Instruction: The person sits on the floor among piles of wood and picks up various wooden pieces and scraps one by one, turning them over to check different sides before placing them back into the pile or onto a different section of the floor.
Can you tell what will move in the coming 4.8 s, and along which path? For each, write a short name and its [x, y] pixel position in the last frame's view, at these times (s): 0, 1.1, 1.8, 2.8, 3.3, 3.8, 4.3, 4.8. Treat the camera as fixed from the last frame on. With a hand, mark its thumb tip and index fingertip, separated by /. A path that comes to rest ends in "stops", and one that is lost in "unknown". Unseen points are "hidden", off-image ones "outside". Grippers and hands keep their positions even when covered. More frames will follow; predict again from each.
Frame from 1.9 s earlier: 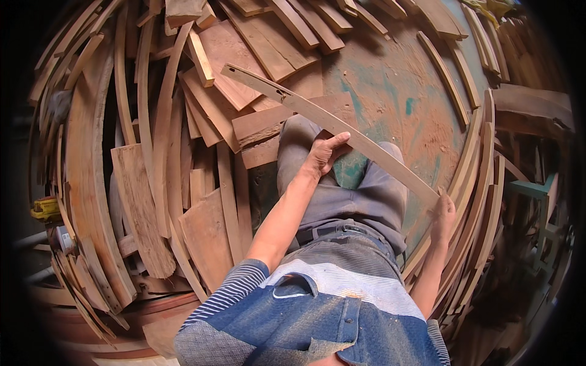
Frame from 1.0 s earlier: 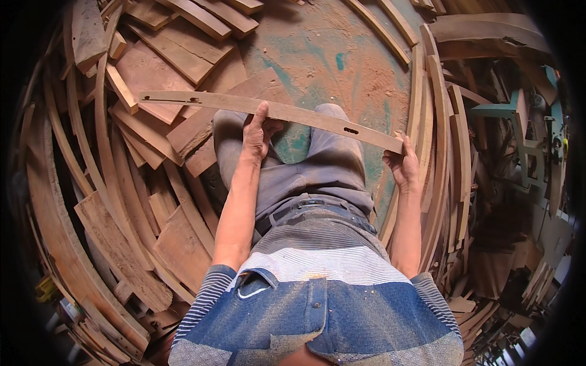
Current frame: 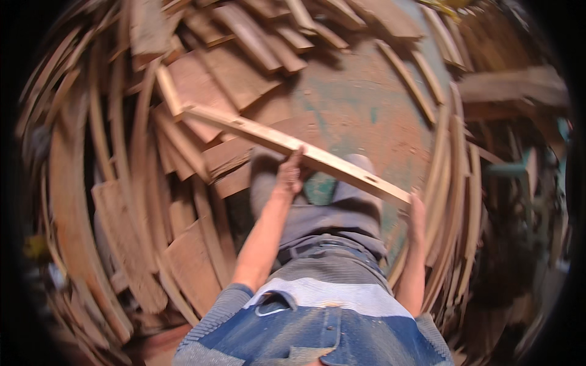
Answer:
curved wooden slat with mortise slots: [298, 150] [432, 187] hidden hidden hidden hidden [448, 231] [448, 231]
long plank with rough bark edge: hidden hidden [135, 177] [175, 161] [203, 171] [220, 168] [370, 122] [487, 257]
left hand: [302, 147]/[305, 146] [343, 169]/[339, 150] [166, 211]/[152, 208] [212, 260]/[213, 245] [241, 283]/[238, 285] [249, 308]/[241, 309] [238, 255]/[235, 246] [266, 185]/[272, 157]
right hand: [413, 194]/[408, 198] [430, 232]/[442, 220] [406, 187]/[408, 175] [352, 163]/[352, 153] [300, 167]/[296, 156] [245, 135]/[246, 129] [401, 93]/[392, 83] [516, 271]/[516, 260]

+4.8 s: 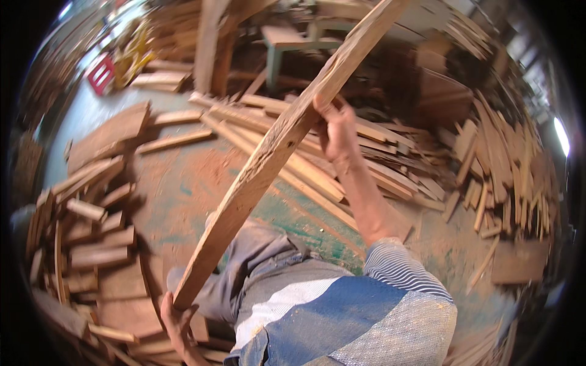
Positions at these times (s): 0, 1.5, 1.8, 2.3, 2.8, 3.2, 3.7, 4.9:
long plank with rough bark edge: [279, 146] [437, 152] hidden hidden hidden hidden hidden hidden
left hand: [195, 309]/[174, 296] [290, 184]/[292, 171] [415, 313]/[430, 293] [162, 271]/[151, 270] outside outside outside [194, 328]/[199, 328]
right hand: [315, 97]/[309, 94] [487, 168]/[483, 165] [421, 245]/[419, 246] [322, 194]/[325, 196] [205, 208]/[203, 204] [219, 231]/[214, 226] [220, 232]/[216, 228] [231, 211]/[227, 206]

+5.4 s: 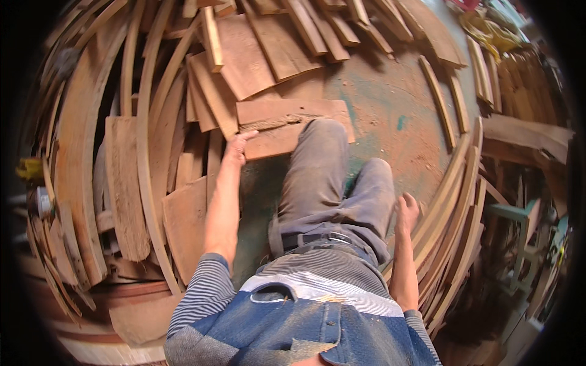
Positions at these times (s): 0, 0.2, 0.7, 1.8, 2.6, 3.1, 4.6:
short board with a deep crack: [293, 123] [313, 102] [395, 153] [438, 289] hidden hidden hidden
wide reddish square panel: [243, 57] [243, 57] [243, 57] [243, 57] [243, 57] [243, 58] [255, 129]
left hand: [256, 132]/[257, 129] [281, 96]/[281, 92] [392, 160]/[394, 158] [398, 187]/[417, 179] [305, 104]/[303, 88] [244, 102]/[229, 104] [249, 173]/[254, 171]
right hand: [401, 197]/[403, 192] [400, 183]/[401, 178] [429, 170]/[405, 164] [432, 306]/[426, 302] [409, 191]/[414, 188] [388, 190]/[391, 181] [386, 182]/[387, 176]

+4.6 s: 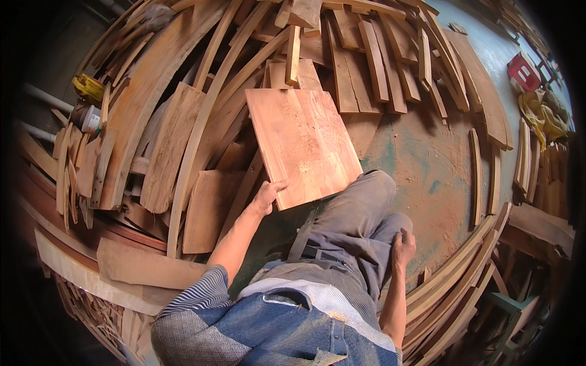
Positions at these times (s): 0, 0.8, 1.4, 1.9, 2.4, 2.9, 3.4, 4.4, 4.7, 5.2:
wide reddish square panel: [302, 146] [128, 167] hidden hidden hidden hidden hidden hidden hidden hidden
narrow flat wooden board: [309, 76] [309, 76] [309, 76] [309, 76] [317, 114] [316, 131] [279, 158] [215, 128] [221, 131] [221, 131]
pair of short rectangular boards: [277, 76] [277, 76] [277, 76] [277, 76] [277, 76] [277, 76] [277, 76] [277, 76] [277, 76] [290, 103]
left hand: [284, 181]/[288, 182] [140, 243]/[142, 226] [48, 175]/[42, 195] [314, 153]/[308, 155] [322, 159]/[318, 161] [304, 159]/[304, 161] [256, 191]/[254, 190] [182, 154]/[174, 149] [247, 138]/[239, 127] [286, 125]/[262, 129]
right hand: [400, 234]/[403, 230] [396, 219]/[398, 215] [396, 220]/[399, 216] [418, 273]/[421, 271] [392, 319]/[391, 319] [398, 229]/[402, 223] [390, 231]/[393, 225] [391, 227]/[393, 222] [397, 229]/[400, 224] [406, 307]/[408, 306]

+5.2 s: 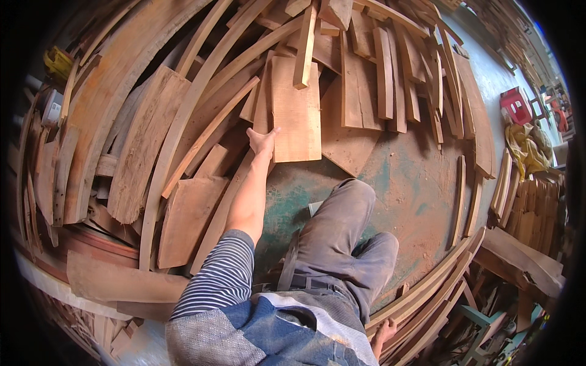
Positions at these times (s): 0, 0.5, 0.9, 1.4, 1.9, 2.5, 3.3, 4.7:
pair of short rectangular boards: [295, 110] [323, 157] [304, 161] [336, 164] [314, 174] [312, 175] [400, 221] [404, 279]
left hand: [280, 130]/[251, 130] [307, 173]/[274, 165] [280, 150]/[246, 129] [299, 196]/[299, 179] [284, 205]/[277, 191] [289, 173]/[280, 160] [350, 184]/[362, 184] [412, 220]/[402, 222]
right hand: [387, 319]/[388, 317] [406, 272]/[408, 268] [405, 279]/[407, 275] [392, 252]/[396, 246] [394, 268]/[396, 263] [396, 262]/[398, 256] [388, 258]/[394, 239] [380, 301]/[378, 292]

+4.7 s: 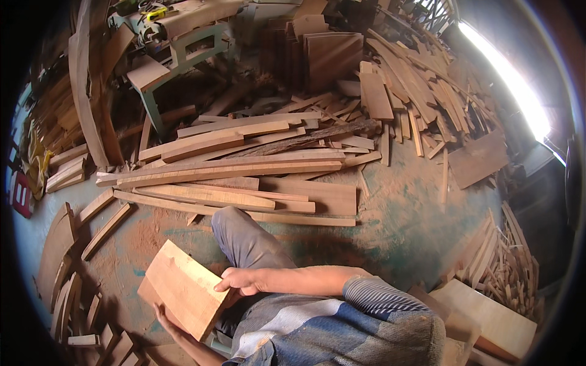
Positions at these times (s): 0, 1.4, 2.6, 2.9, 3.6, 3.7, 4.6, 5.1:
pair of short rectangular boards: [183, 289] [157, 248] [186, 240] [241, 203] [333, 239] [334, 238] [317, 204] [305, 206]
left hand: [154, 305]/[162, 297] [145, 272]/[148, 260] [168, 254]/[172, 244] [186, 233]/[193, 221] [202, 231]/[202, 227] [204, 231]/[204, 226] [188, 266]/[184, 263] [194, 256]/[189, 253]
right hand: [214, 288]/[212, 290] [218, 250]/[212, 250] [241, 257]/[233, 252] [293, 230]/[277, 227] [344, 262]/[338, 255] [344, 261]/[339, 255] [337, 242]/[334, 234] [332, 239]/[331, 232]

